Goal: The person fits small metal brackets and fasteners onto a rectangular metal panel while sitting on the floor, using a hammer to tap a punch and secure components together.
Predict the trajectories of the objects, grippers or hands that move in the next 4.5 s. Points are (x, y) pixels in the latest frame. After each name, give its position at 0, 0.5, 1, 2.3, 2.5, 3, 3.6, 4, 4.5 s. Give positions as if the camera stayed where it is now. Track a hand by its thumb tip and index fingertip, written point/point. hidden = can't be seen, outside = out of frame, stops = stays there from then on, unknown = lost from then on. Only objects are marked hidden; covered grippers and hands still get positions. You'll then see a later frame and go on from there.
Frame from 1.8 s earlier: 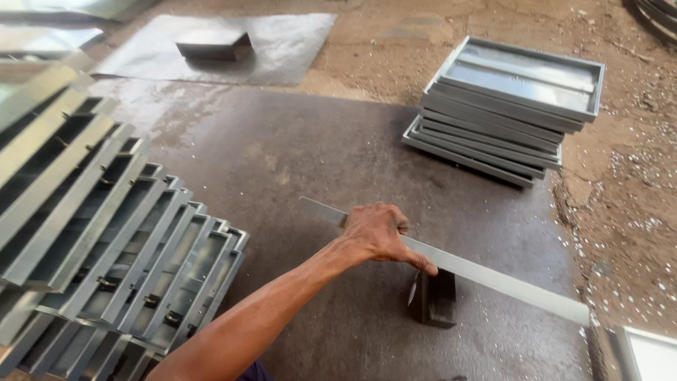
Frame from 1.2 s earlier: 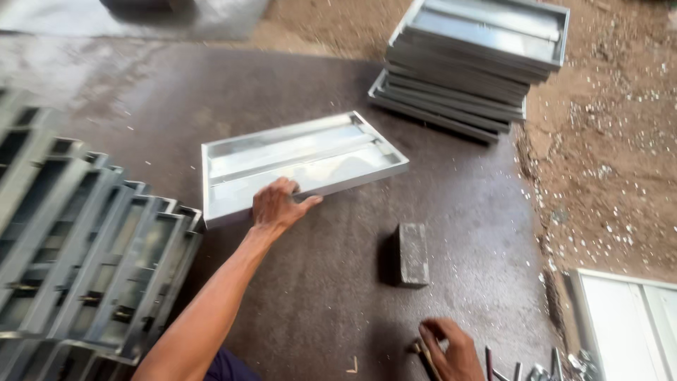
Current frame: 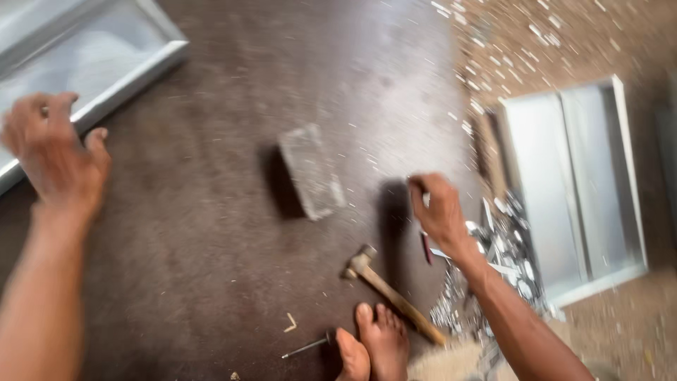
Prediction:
shallow metal tray with center rib: (69, 64) (253, 258) stops
rectangular metal door panel: (571, 196) (606, 195) outside (317, 248) (331, 226) (319, 197) (310, 206) stops
dark steel block: (311, 173) (342, 185) (381, 271) hidden hidden hidden hidden hidden hidden
wooden-handled hammer: (389, 293) (389, 293) (389, 293) (389, 293) (389, 293) (389, 293) (389, 293) (389, 293) outside
left hand: (110, 139)/(82, 125) (334, 223)/(332, 159) (446, 371)/(444, 357) (272, 328)/(266, 314) (285, 307)/(281, 293) (285, 302)/(283, 292) (506, 291)/(501, 285) (495, 343)/(488, 326) (464, 305)/(471, 301)
right hand: (407, 183)/(406, 175) (526, 185)/(524, 189) outside (424, 364)/(438, 348) (450, 272)/(446, 277) (448, 263)/(446, 280) (547, 268)/(546, 257) (520, 363)/(519, 352) outside

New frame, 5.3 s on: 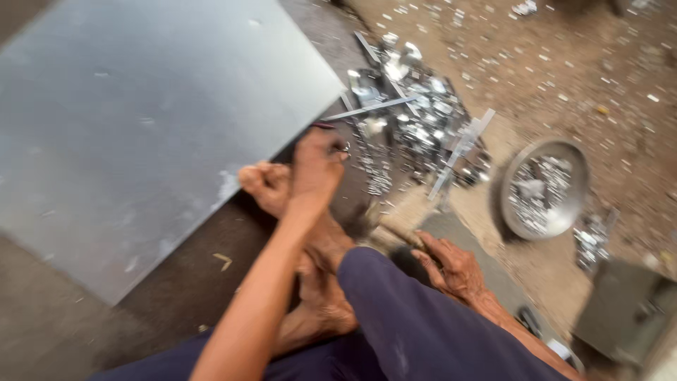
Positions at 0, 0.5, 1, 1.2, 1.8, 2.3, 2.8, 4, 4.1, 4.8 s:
wooden-handled hammer: (407, 237) (427, 264) (427, 264) (427, 264) (427, 264) hidden hidden hidden hidden hidden
sliding bolt rod with hasp: (367, 106) (367, 106) (367, 106) (367, 106) (367, 106) (335, 99) (283, 88) (247, 179) (231, 131) (205, 160)
small metal saddle bracket: hidden hidden hidden (166, 187) (166, 187) (151, 189) (188, 178) (216, 132) (224, 83) (184, 117)
small metal saddle bracket: hidden hidden hidden (161, 134) (161, 134) (161, 134) (161, 134) (255, 194) (236, 149) (212, 176)
left hand: (343, 153)/(344, 141) (347, 147)/(341, 144) (207, 152)/(189, 134) (75, 197)/outside (24, 233)/(7, 245) (146, 211)/(132, 198) (187, 193)/(172, 184) (178, 181)/(153, 154) (183, 175)/(171, 164) (182, 256)/(170, 248)
right hand: (420, 254)/(420, 231) (397, 160)/(398, 148) (400, 106)/(395, 90) (359, 89)/(343, 64) (335, 92)/(331, 81) (248, 185)/(262, 174) (259, 133)/(261, 138) (254, 178)/(258, 197) (241, 151)/(233, 165) (210, 172)/(208, 166)

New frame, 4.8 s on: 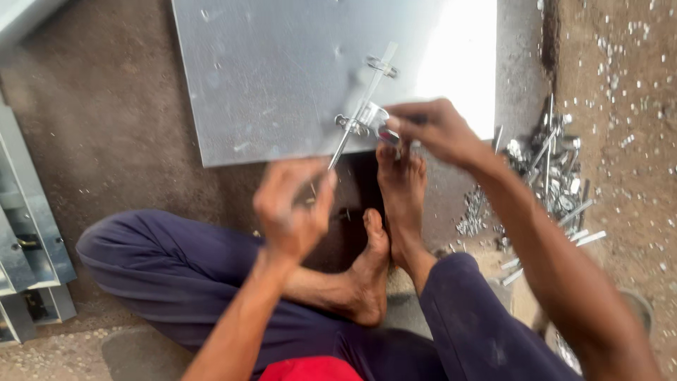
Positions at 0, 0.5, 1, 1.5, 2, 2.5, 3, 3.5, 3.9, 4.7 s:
maroon marker pen: hidden hidden hidden hidden hidden (503, 89) (349, 147) (346, 145) (322, 149) (346, 70)
sliding bolt rod with hasp: (362, 109) (345, 120) (344, 120) (347, 117) (343, 120) (340, 119) stops
small metal saddle bracket: (382, 67) (336, 75) stops
small metal saddle bracket: (351, 125) (347, 141) stops
left hand: (336, 174)/(334, 162) (337, 152)/(335, 140) (337, 150)/(334, 138) (349, 131)/(328, 58) (345, 131)/(326, 53) (346, 128)/(329, 54) (343, 125)/(326, 52) stops
right hand: (389, 124)/(380, 117) (380, 137)/(368, 119) (384, 130)/(367, 115) (386, 129)/(368, 115) (508, 122)/(522, 99) (483, 101)/(485, 88) (350, 147)/(347, 135) (347, 149)/(343, 138) (328, 151)/(323, 140) (352, 71)/(349, 65)

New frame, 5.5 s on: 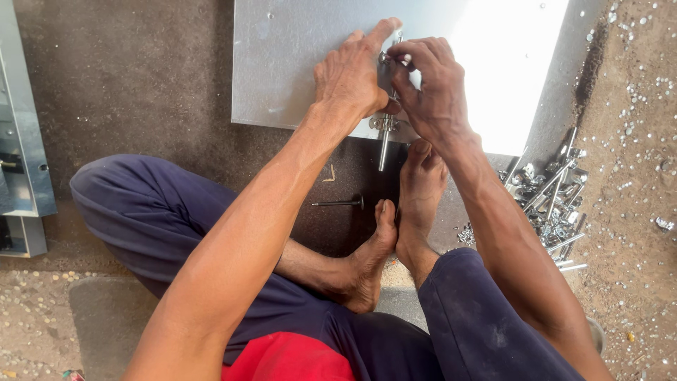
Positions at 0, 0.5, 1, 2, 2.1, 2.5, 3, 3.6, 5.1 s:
rectangular metal door panel: (397, 58) (397, 58) (397, 58) (397, 58) (397, 58) (397, 58) (397, 58) (397, 58) (424, 47)
maroon marker pen: (400, 58) (455, 131) (425, 125) (456, 123) (454, 122) (515, 137) (513, 148) (512, 159) (512, 159)
sliding bolt rod with hasp: (390, 108) (394, 107) (393, 105) (394, 100) (394, 98) (397, 92) (357, 171) (338, 174) (338, 174)
small metal saddle bracket: (389, 57) (389, 57) (389, 57) (389, 57) (389, 57) (389, 57) (363, 161) (348, 161) (348, 161)
small square latch staple: hidden hidden hidden (429, 115) (429, 116) (430, 110) (422, 112) (469, 169) (469, 169)
left hand: (394, 107)/(396, 24) (399, 109)/(386, 35) (369, 74)/(370, 81) (422, 129)/(423, 110) (422, 127)/(423, 110) (421, 134)/(424, 93) (358, 179)/(381, 148) (410, 179)/(400, 164) (347, 119)/(339, 119)
right hand: (398, 63)/(397, 51) (457, 129)/(440, 127) (420, 136)/(420, 119) (451, 121)/(453, 113) (446, 119)/(448, 110) (496, 142)/(497, 135) (444, 133)/(454, 120) (476, 191)/(489, 180) (522, 133)/(521, 137)

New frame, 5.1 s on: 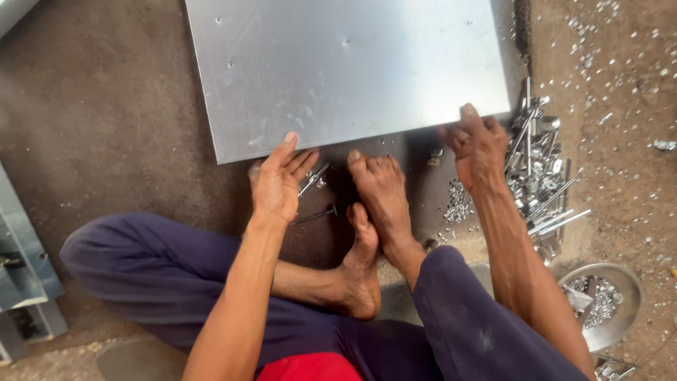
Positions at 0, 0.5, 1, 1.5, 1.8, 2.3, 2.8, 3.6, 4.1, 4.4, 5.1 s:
rectangular metal door panel: (347, 58) (325, 53) (351, 14) (330, 58) (329, 46) (325, 74) (335, 69) stops
dark steel block: hidden (352, 114) (336, 118) hidden hidden hidden hidden hidden hidden hidden hidden
wooden-handled hammer: hidden hidden hidden hidden hidden hidden (455, 277) (426, 174) (443, 159) (424, 165) (446, 174)
valve-shaped steel punch: (316, 216) (316, 216) (316, 216) (316, 216) (316, 216) (316, 216) (313, 195) (333, 108) stops
left hand: (293, 144)/(292, 145) (257, 124)/(261, 126) (246, 57)/(254, 60) (276, 136)/(283, 137) (281, 134)/(284, 129) (278, 147)/(275, 138) (323, 202)/(322, 193) (340, 117)/(341, 102) (336, 112)/(337, 104) (339, 109)/(341, 101) (342, 108)/(341, 91)
right hand: (469, 109)/(474, 112) (441, 97)/(450, 84) (333, 145)/(344, 84) (483, 113)/(478, 132) (466, 84)/(467, 104) (451, 111)/(452, 123) (464, 288)/(481, 277) (443, 236)/(446, 211) (463, 221)/(463, 206) (448, 219)/(450, 194) (454, 220)/(453, 204)

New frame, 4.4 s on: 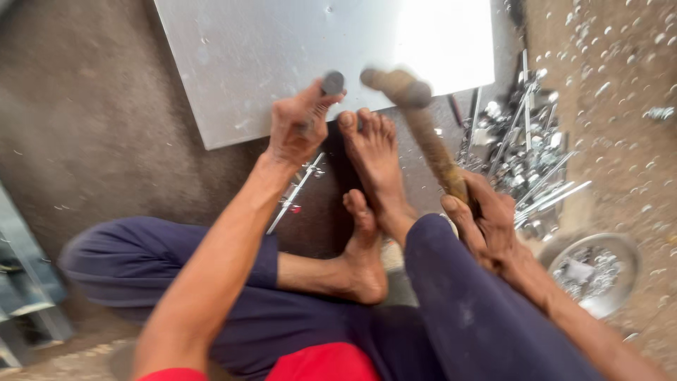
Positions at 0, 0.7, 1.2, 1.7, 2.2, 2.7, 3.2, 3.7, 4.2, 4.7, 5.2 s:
wooden-handled hammer: (429, 144) (453, 151) (438, 149) (435, 128) (532, 129) (495, 130) (547, 157) (527, 78) (501, 50) (368, 108) (407, 73)
valve-shaped steel punch: (331, 88) (332, 87) (366, 92) (351, 28) (409, 53) (413, 59) (425, 68) (321, 42) (140, 77) (249, 16) (292, 29)
left hand: (338, 90)/(340, 81) (341, 89)/(339, 70) (351, 96)/(357, 90) (350, 50)/(353, 42) (393, 73)/(390, 60) (398, 79)/(396, 71) (397, 88)/(397, 81) (293, 71)/(301, 34) (172, 83)/(172, 76) (289, 34)/(285, 21) (321, 46)/(315, 29)
right hand: (456, 198)/(458, 173) (463, 199)/(461, 183) (462, 206)/(464, 179) (447, 183)/(448, 174) (491, 181)/(486, 173) (493, 190)/(485, 182) (487, 198)/(485, 181) (501, 127)/(498, 132) (485, 107)/(483, 102) (391, 150)/(394, 131) (423, 138)/(423, 146)

